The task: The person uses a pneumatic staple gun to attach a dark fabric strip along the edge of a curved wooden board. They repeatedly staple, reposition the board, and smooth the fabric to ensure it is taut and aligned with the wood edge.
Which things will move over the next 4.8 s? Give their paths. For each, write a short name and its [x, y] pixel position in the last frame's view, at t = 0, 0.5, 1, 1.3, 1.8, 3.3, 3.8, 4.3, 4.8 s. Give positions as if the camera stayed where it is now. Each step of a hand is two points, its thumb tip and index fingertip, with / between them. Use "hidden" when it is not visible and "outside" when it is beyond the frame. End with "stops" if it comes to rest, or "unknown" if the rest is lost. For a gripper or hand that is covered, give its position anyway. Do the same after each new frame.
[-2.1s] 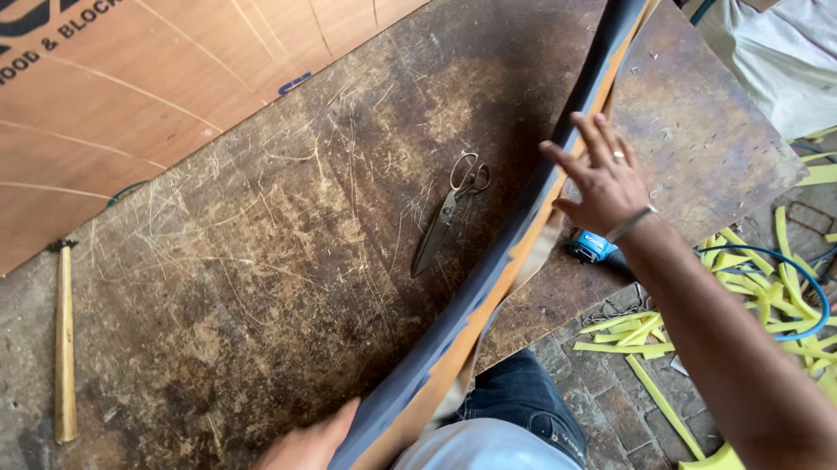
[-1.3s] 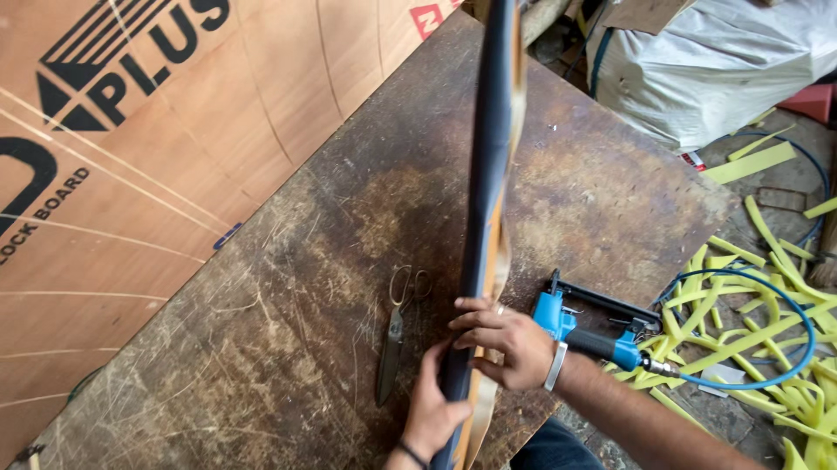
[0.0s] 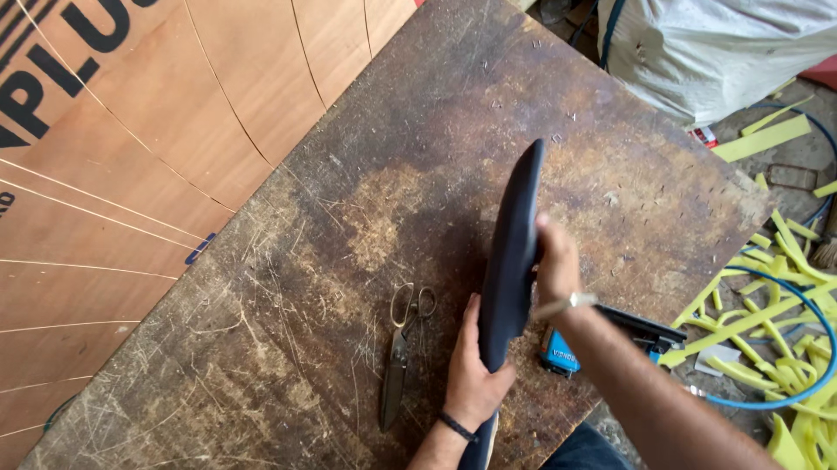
curved wooden board with dark fabric: [504, 320] [506, 327] [512, 338] [515, 356] [523, 371] [519, 392] [449, 392] [535, 439] [535, 439]
blue pneumatic staple gun: [595, 342] [595, 342] [595, 342] [595, 342] [631, 348] [675, 266] [668, 354] [675, 365] [689, 381]
left hand: [508, 359]/[473, 293] [516, 230]/[508, 192] [555, 208]/[538, 163] [534, 249]/[513, 197] [531, 242]/[517, 186] [527, 250]/[517, 188] [441, 246]/[426, 218] [627, 377]/[617, 318] [672, 437]/[658, 399]
right hand: [546, 225]/[524, 242] [559, 195]/[539, 200] [546, 203]/[533, 204] [536, 198]/[527, 211] [621, 372]/[610, 315] [657, 271]/[651, 263] [684, 344]/[642, 323] [682, 362]/[640, 334] [710, 383]/[672, 364]

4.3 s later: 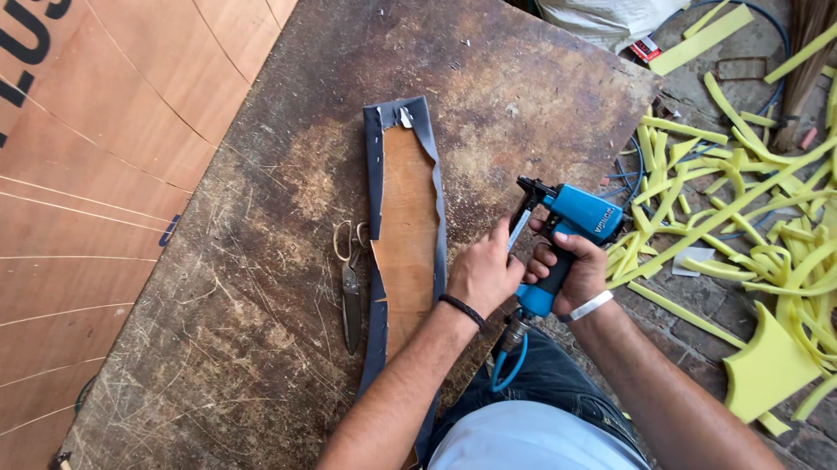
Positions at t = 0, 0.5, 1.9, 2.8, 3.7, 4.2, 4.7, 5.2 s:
curved wooden board with dark fabric: [407, 294] [407, 294] [381, 293] [373, 257] [378, 251] [398, 259] [413, 277] [418, 278]
blue pneumatic staple gun: [560, 242] [558, 246] [520, 186] [520, 186] [520, 186] [536, 173] [483, 148] [463, 151]
left hand: [519, 259]/[505, 213] [512, 277]/[521, 260] [383, 364]/[363, 335] [365, 241]/[369, 206] [385, 180]/[364, 151] [411, 184]/[379, 143] [417, 188]/[388, 144] [421, 194]/[388, 143]
right hand: [560, 235]/[533, 225] [582, 246]/[552, 239] [393, 230]/[404, 205] [415, 154]/[408, 166] [405, 165]/[400, 179] [505, 199]/[527, 157] [476, 167]/[476, 140] [464, 169]/[463, 147]

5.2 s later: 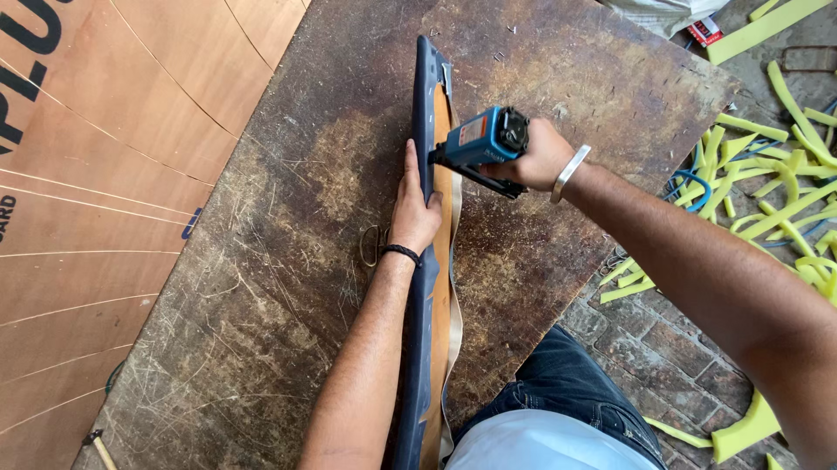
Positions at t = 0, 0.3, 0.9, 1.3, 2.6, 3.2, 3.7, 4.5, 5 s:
curved wooden board with dark fabric: [430, 287] [430, 290] [431, 288] [437, 283] [427, 310] [448, 311] [454, 318] [446, 333] [441, 348]
blue pneumatic staple gun: [484, 150] [483, 163] [513, 166] [572, 172] [572, 172] [564, 149] [456, 185] [438, 217] [431, 239]
left hand: [436, 195]/[404, 141] [437, 198]/[404, 139] [439, 200]/[406, 141] [446, 183]/[408, 149] [432, 227]/[406, 191] [425, 230]/[409, 201] [434, 227]/[416, 203] [451, 237]/[395, 200] [439, 315]/[400, 291]
right hand: [486, 174]/[486, 149] [485, 192]/[494, 172] [523, 187]/[523, 164] [474, 215]/[484, 204] [441, 197]/[436, 210] [546, 194]/[550, 140] [439, 209]/[458, 208] [428, 241]/[450, 232] [431, 263]/[454, 255]

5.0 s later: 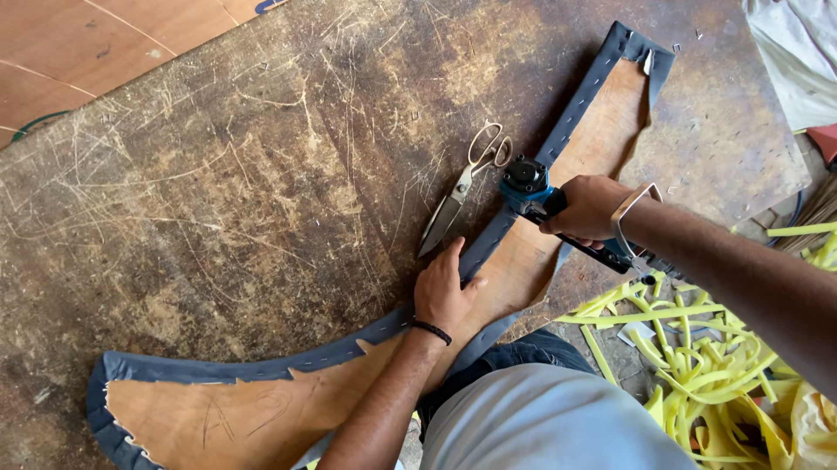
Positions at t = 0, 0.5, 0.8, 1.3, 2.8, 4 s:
curved wooden board with dark fabric: [473, 313] [438, 332] [429, 331] [506, 325] [349, 219] [530, 232]
blue pneumatic staple gun: [549, 206] [648, 170] [686, 174] [725, 249] stops
left hand: [485, 281]/[460, 236] [418, 319]/[391, 300] [392, 323]/[368, 320] [443, 311]/[410, 298] [163, 399]/[171, 290] [746, 99]/[737, 61]
right hand: [543, 231]/[570, 236] [632, 201]/[656, 183] [672, 210]/[688, 162] [485, 296]/[477, 249] [519, 146]/[487, 136] [579, 219]/[631, 169]

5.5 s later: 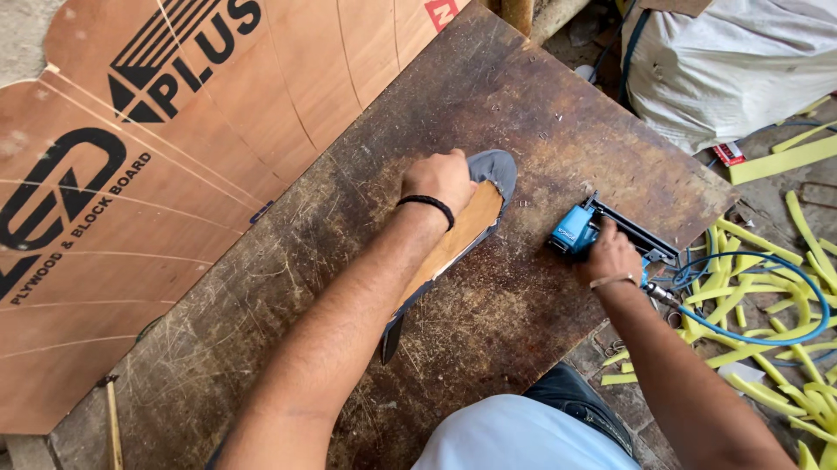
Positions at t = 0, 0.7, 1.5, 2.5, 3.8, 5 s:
curved wooden board with dark fabric: [416, 281] [437, 267] [395, 307] [385, 300] [370, 311] [356, 315]
blue pneumatic staple gun: [604, 238] [537, 214] [518, 261] [512, 227] [498, 233] [481, 254]
left hand: [469, 182]/[452, 165] [471, 181]/[458, 171] [429, 187]/[457, 170] [446, 233]/[462, 150] [416, 237]/[429, 167] [388, 302]/[392, 200]
right hand: [577, 269]/[612, 225] [528, 236]/[523, 210] [512, 294]/[504, 245] [511, 259]/[507, 227] [487, 265]/[485, 233] [474, 286]/[471, 247]

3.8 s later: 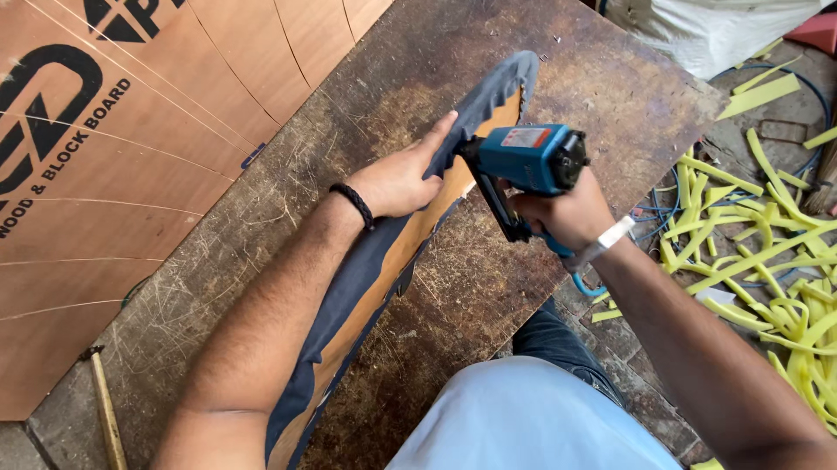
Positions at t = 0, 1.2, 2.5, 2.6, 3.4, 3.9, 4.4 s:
curved wooden board with dark fabric: [390, 261] [377, 264] [423, 178] [418, 177] [414, 176] [411, 171] [408, 181]
blue pneumatic staple gun: [526, 172] [506, 197] [552, 193] [552, 193] [557, 193] [551, 88] [501, 77]
left hand: [436, 183]/[449, 107] [409, 250]/[412, 141] [424, 58]/[443, 34] [423, 55]/[441, 28] [443, 95]/[437, 7] [434, 103]/[434, 16] [439, 127]/[427, 19]
right hand: [513, 207]/[510, 174] [499, 230]/[494, 190] [474, 71]/[450, 93] [474, 73]/[449, 90] [541, 231]/[564, 186] [544, 146]/[537, 110] [509, 139]/[501, 116]

